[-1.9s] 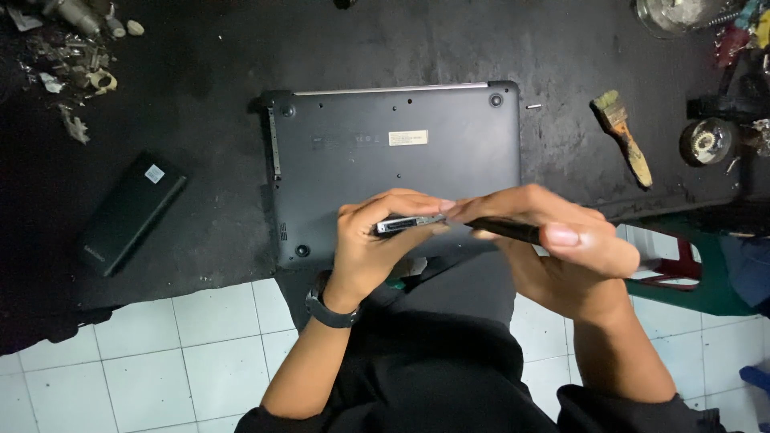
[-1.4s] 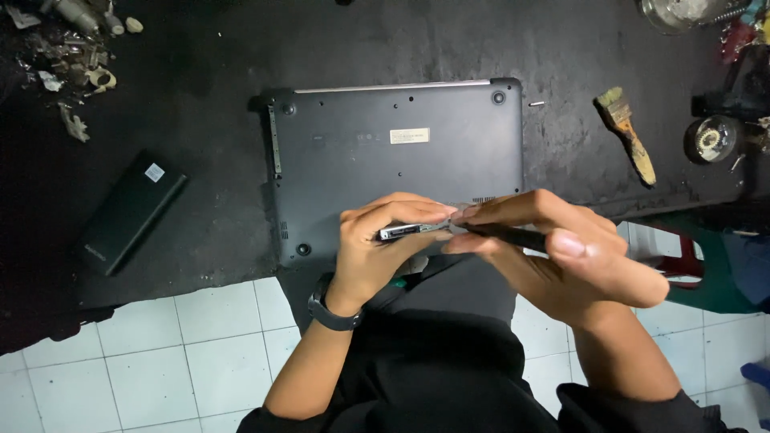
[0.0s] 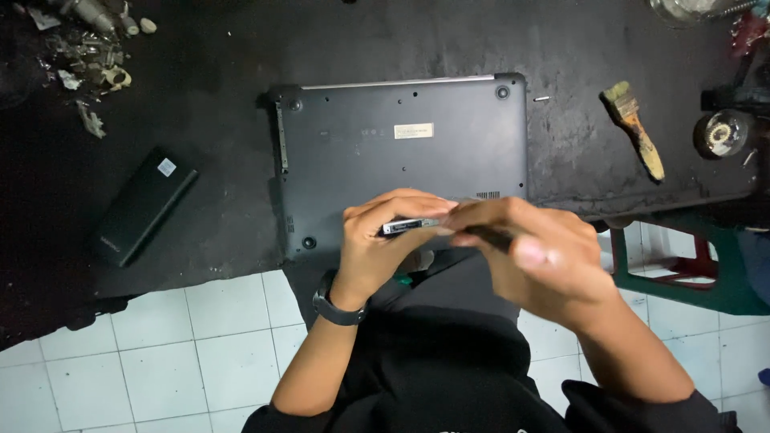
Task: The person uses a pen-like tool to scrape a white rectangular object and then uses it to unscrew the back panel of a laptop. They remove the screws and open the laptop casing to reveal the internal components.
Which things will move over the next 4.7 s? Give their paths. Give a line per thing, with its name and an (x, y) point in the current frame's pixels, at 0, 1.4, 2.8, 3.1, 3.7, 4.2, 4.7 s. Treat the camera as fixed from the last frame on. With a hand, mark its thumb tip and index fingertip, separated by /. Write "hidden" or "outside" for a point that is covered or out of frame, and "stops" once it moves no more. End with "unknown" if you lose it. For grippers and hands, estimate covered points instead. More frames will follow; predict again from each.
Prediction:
silver laptop optical drive: (419, 225) (423, 185) outside outside stops
black pen-like screwdriver: (491, 237) (562, 273) (509, 261) (507, 261) (524, 273) (485, 244) (600, 102)
left hand: (449, 230)/(444, 213) (409, 182)/(398, 161) (421, 9)/outside (436, 40)/(481, 11) (436, 107)/(456, 83) (358, 181)/(348, 131) (361, 177)/(351, 131)
right hand: (506, 237)/(455, 239) (549, 279)/(597, 266) (499, 277)/(525, 256) (497, 275)/(525, 253) (519, 284)/(564, 242) (482, 255)/(514, 222) (581, 109)/(669, 74)

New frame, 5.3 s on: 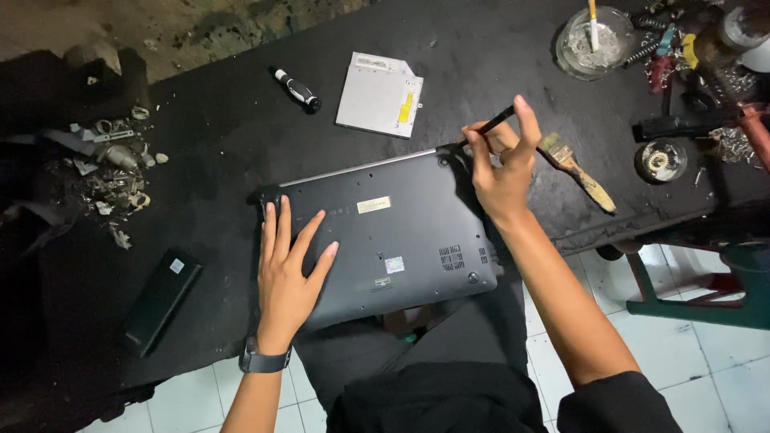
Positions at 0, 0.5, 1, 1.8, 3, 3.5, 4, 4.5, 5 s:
black pen-like screwdriver: (491, 124) (466, 143) (468, 142) (462, 138) (366, 159) (362, 161) (363, 157) (281, 158) (275, 174)
left hand: (335, 248)/(322, 214) (332, 251)/(319, 218) (330, 252)/(318, 219) (335, 248)/(305, 208) (328, 251)/(299, 212) (330, 251)/(307, 212) (330, 250)/(305, 212) stops
right hand: (474, 130)/(521, 96) (451, 142)/(489, 114) (458, 145)/(488, 117) (439, 148)/(493, 102) (365, 168)/(357, 138) (360, 172)/(355, 140) (353, 168)/(376, 127) (284, 176)/(271, 126) (281, 188)/(252, 153)

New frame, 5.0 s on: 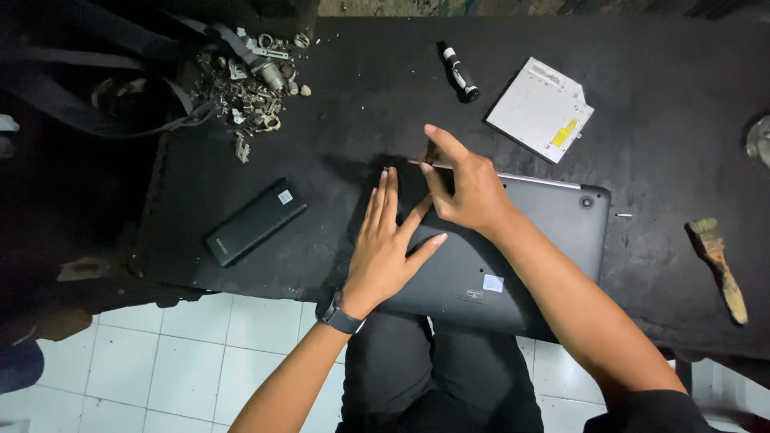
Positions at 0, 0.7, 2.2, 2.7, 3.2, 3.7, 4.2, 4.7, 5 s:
black pen-like screwdriver: (430, 152) (436, 156) (398, 142) (396, 136) (441, 117) (547, 241) (507, 272) (503, 272) (499, 271)
left hand: (444, 238)/(432, 198) (443, 239)/(431, 196) (442, 237)/(430, 197) (442, 236)/(432, 193) (444, 238)/(435, 190) (446, 239)/(439, 191) (447, 208)/(438, 170) stops
right hand: (423, 167)/(423, 124) (426, 168)/(431, 133) (396, 155)/(399, 115) (393, 154)/(402, 101) (422, 127)/(469, 98) (515, 252)/(587, 220) (492, 275)/(526, 266) (488, 276)/(505, 277) (486, 272)/(493, 277)

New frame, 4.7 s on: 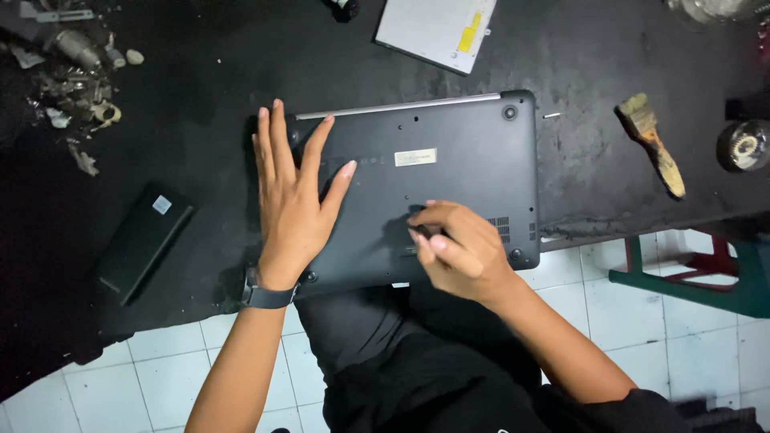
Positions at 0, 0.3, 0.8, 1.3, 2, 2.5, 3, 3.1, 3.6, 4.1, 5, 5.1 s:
black pen-like screwdriver: (425, 231) (421, 231) (501, 241) (599, 210) (583, 212) (625, 242) (580, 276) (580, 278) (580, 278) (583, 273) (509, 285) (510, 283)
right hand: (415, 236)/(423, 242) (412, 231)/(411, 246) (459, 221)/(541, 217) (552, 207)/(661, 199) (547, 210)/(629, 203) (576, 233)/(696, 237) (547, 269)/(630, 283) (543, 268)/(627, 285) (549, 271)/(622, 287) (550, 265)/(628, 278) (476, 280)/(537, 302) (491, 277)/(537, 295)

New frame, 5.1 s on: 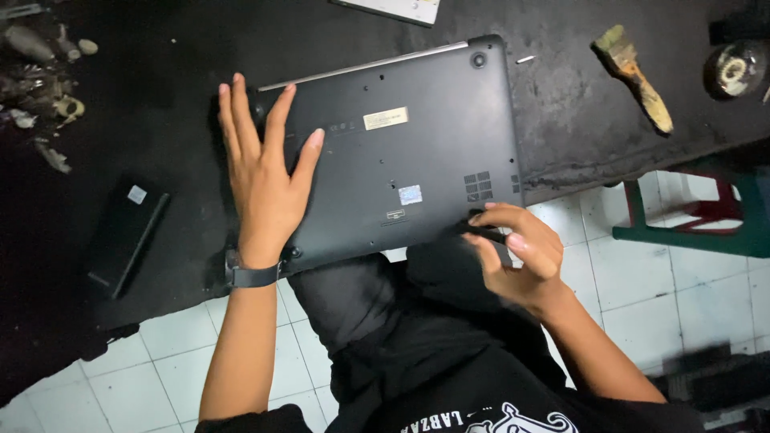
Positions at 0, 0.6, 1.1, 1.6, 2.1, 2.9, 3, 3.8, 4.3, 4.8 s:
black pen-like screwdriver: (487, 233) (482, 240) (513, 260) (394, 255) (358, 269) (352, 275) (317, 270) (259, 287) (257, 285) (242, 194)
left hand: (316, 132)/(291, 85) (316, 131)/(290, 86) (314, 132)/(288, 88) (312, 134)/(286, 89) (292, 196)/(260, 109) (282, 234)/(261, 107) (281, 229)/(262, 108) (277, 235)/(254, 113) stops
right hand: (472, 232)/(511, 240) (463, 235)/(506, 251) (488, 252)/(563, 287) (385, 257)/(403, 258) (362, 261)/(357, 283) (349, 276)/(376, 280) (312, 275)/(338, 274) (262, 281)/(247, 295) (265, 281)/(246, 289) (247, 200)/(244, 161)

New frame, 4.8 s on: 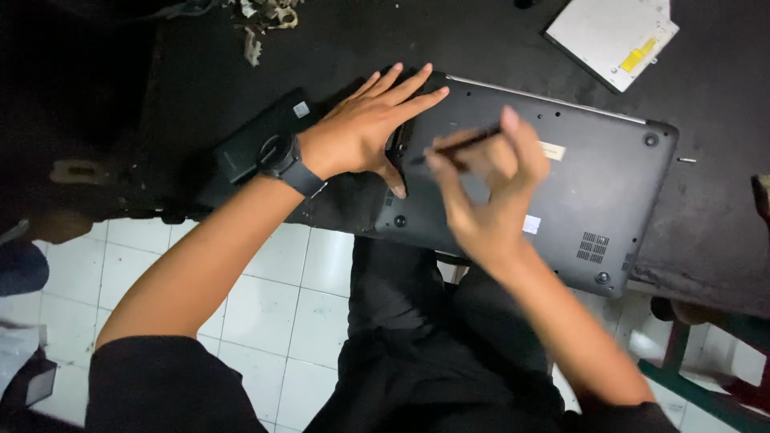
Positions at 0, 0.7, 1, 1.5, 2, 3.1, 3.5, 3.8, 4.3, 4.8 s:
black pen-like screwdriver: (457, 146) (405, 129) (392, 144) (414, 142) (626, 166) (544, 210) (555, 204) (544, 208) (548, 207) outside
left hand: (396, 201)/(446, 90) (397, 194)/(438, 81) (405, 179)/(439, 85) (401, 172)/(441, 87) (398, 197)/(441, 82) (384, 197)/(441, 87) stops
right hand: (435, 154)/(509, 119) (410, 143)/(414, 101) (404, 147)/(393, 127) (404, 147)/(387, 133) (581, 167)/(730, 154) (520, 209)/(562, 217) (542, 210)/(577, 207) (521, 205)/(563, 213) (536, 204)/(572, 210) outside

